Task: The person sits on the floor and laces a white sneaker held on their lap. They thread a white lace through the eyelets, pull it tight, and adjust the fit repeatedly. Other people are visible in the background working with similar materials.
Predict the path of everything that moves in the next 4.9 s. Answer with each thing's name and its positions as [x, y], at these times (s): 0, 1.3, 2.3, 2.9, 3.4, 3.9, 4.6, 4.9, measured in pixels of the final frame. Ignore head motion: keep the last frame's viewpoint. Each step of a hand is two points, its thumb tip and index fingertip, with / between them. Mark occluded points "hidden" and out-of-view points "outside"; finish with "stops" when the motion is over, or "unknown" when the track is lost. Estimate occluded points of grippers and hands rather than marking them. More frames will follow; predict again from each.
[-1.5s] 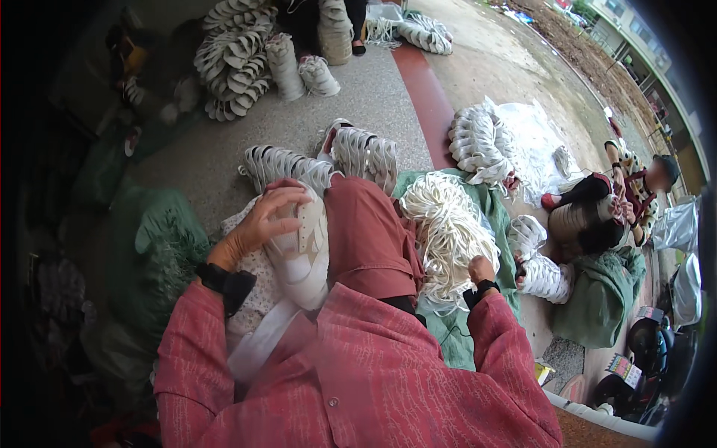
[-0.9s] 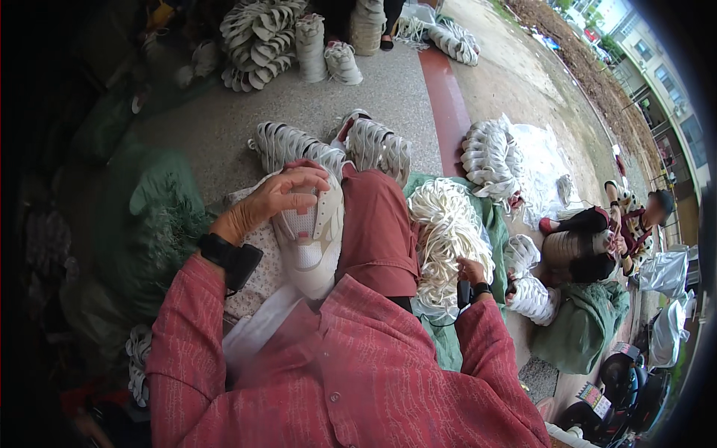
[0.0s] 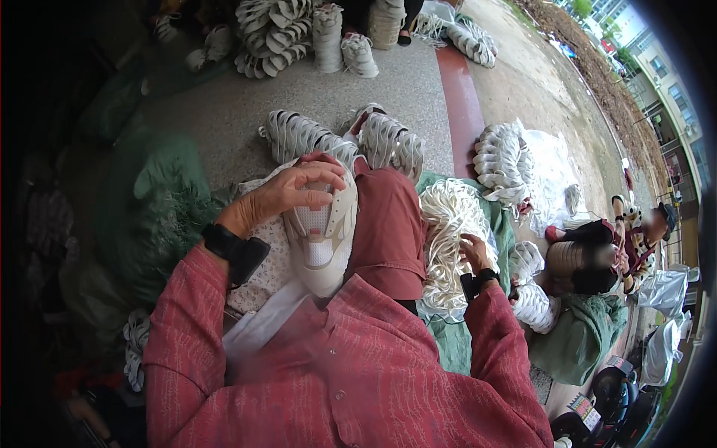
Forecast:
flat white shoelace: hidden [461, 185] [291, 189] [299, 277] [327, 273] [330, 274] [323, 276] [324, 277]
left hand: [329, 201]/[341, 191] [431, 263]/[449, 230] [107, 230]/[120, 260] [97, 256]/[100, 254] [156, 181]/[167, 182] [316, 216]/[303, 165] [304, 216]/[297, 192] [312, 236]/[310, 220]
right hand: [460, 242]/[461, 235] [516, 89]/[483, 92] [543, 172]/[541, 172] [554, 253]/[555, 257] [528, 194]/[523, 197] [330, 187]/[335, 170] [364, 190]/[362, 186] [347, 237]/[346, 230]

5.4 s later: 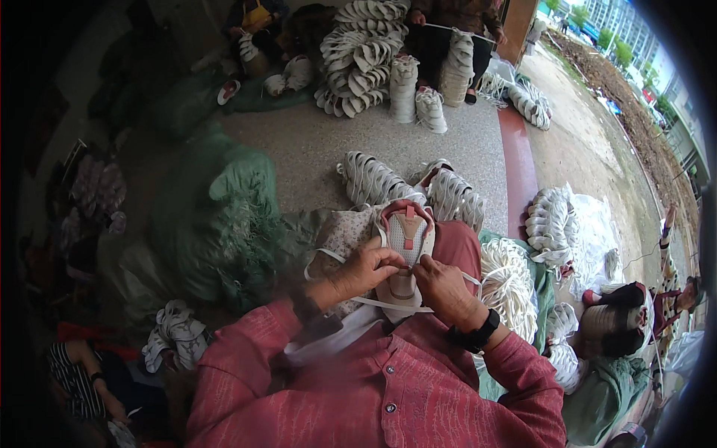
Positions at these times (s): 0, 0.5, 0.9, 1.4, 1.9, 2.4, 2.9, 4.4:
flat white shoelace: [394, 307] [397, 308] [401, 309] [401, 308] [401, 309] [397, 307] [406, 286] [399, 267]
left hand: [396, 271]/[399, 263] [396, 275]/[403, 265] [395, 281]/[402, 264] [395, 281]/[397, 259] [394, 276]/[395, 263] [354, 250]/[350, 250] [316, 252]/[311, 239] [141, 298]/[150, 283]
right hand: [420, 279]/[418, 276] [420, 277]/[417, 271] [415, 271]/[409, 263] [415, 274]/[413, 265] [416, 272]/[407, 265] [431, 276]/[414, 258] [521, 291]/[519, 286] [580, 315]/[579, 310]

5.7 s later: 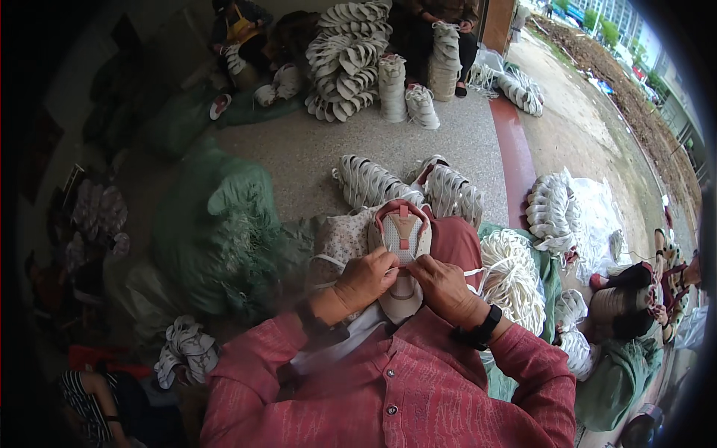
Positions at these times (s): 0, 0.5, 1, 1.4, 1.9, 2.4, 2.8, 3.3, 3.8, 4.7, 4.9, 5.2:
flat white shoelace: [403, 269] [402, 269] [399, 268] [410, 270] [411, 272] [392, 268] [384, 269] [389, 273] [388, 279] [374, 286] stops
left hand: [396, 271]/[393, 265] [393, 266]/[381, 270] [312, 265]/[306, 267] [406, 257]/[409, 246] [409, 267]/[411, 263] [389, 242]/[397, 237] [358, 249]/[352, 230] [382, 271]/[383, 275] [382, 270]/[379, 272] [389, 269]/[394, 248] [384, 274]/[388, 253] [384, 278]/[381, 259]
right hand: [422, 282]/[413, 270] [416, 267]/[423, 265] [457, 260]/[461, 268] [430, 267]/[429, 265] [424, 273]/[422, 278] [427, 273]/[425, 256] [424, 271]/[411, 250] [426, 272]/[417, 261] [414, 280]/[400, 267] [415, 280]/[395, 272] [405, 273]/[396, 266] [397, 265]/[395, 262]

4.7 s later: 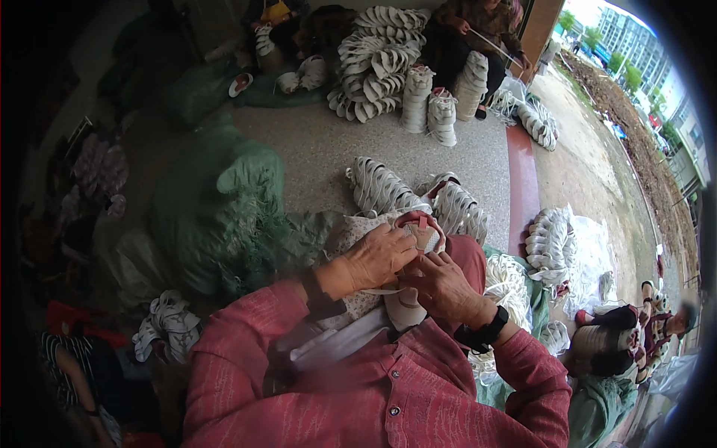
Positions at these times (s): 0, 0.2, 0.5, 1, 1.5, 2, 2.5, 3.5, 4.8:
flat white shoelace: [383, 291] [384, 290] [385, 291] [403, 286] [426, 258] [425, 287] [426, 291] [393, 282] [406, 283]
left hand: [399, 276]/[409, 257] [393, 281]/[401, 260] [393, 284]/[394, 265] [394, 283]/[386, 269] [396, 280]/[393, 270] [414, 273]/[418, 262] [419, 275]/[424, 268] [399, 225]/[407, 227] [407, 215]/[421, 220]
right hand: [424, 290]/[407, 280] [416, 282]/[409, 274] [408, 274]/[406, 270] [403, 275]/[402, 268] [531, 176]/[528, 178] [438, 280]/[429, 266] [434, 284]/[434, 271] [418, 260]/[406, 253] [465, 193]/[461, 192]

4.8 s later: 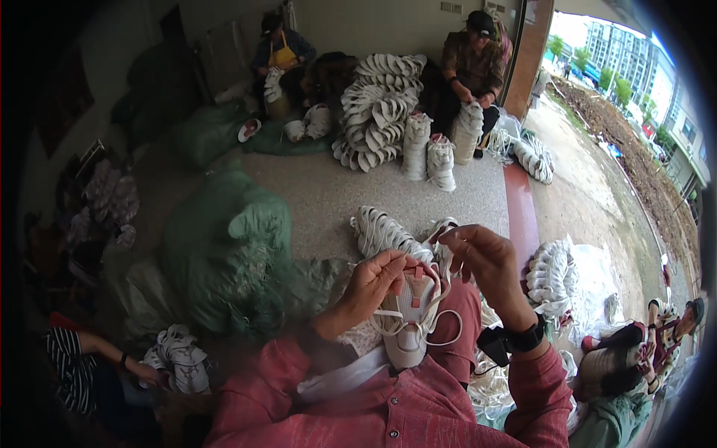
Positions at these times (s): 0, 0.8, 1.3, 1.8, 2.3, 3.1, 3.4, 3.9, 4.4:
flat white shoelace: [403, 323] [414, 325] [423, 300] [495, 259] [505, 245] [437, 301] [431, 288] [453, 292] [441, 366]
left hand: [403, 262]/[416, 267] [412, 260]/[417, 260] [410, 381]/[414, 360] [412, 378]/[411, 355] [434, 323]/[430, 313] [446, 284]/[438, 282] [431, 239]/[425, 263] [483, 282]/[463, 302] [475, 384]/[443, 374]
right hand: [452, 241]/[449, 240] [420, 249]/[414, 248] [493, 202]/[489, 213] [609, 123]/[585, 114] [543, 214]/[524, 198] [410, 356]/[402, 350] [403, 355]/[400, 351] [513, 290]/[491, 304] [403, 298]/[398, 294]

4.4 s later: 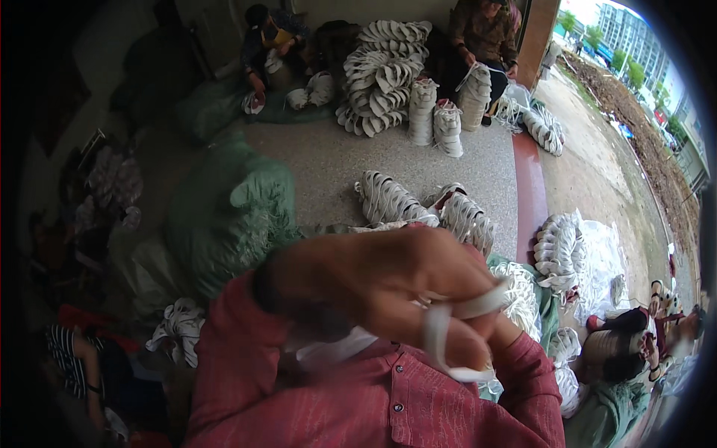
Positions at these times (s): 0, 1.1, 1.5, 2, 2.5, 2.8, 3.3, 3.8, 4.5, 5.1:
flat white shoelace: [439, 336] [457, 297] [417, 287] [413, 284] [419, 291] [419, 292] [428, 289] [427, 293] [349, 239] [404, 275]
left hand: [470, 360]/[436, 345] [398, 317]/[398, 303] [317, 234]/[333, 240] [303, 273]/[303, 268] [421, 285]/[424, 275] [423, 288]/[423, 282] [421, 283]/[422, 281] [427, 286]/[420, 276] [220, 132]/[217, 133] [398, 268]/[401, 253]
right hand: [404, 262]/[398, 257] [596, 280]/[591, 276] [613, 279]/[613, 273] [536, 270]/[531, 271] [435, 296]/[436, 297] [433, 295]/[435, 298] [435, 291]/[436, 270] [436, 284]/[438, 273] [429, 278]/[424, 273] [432, 290]/[435, 285]

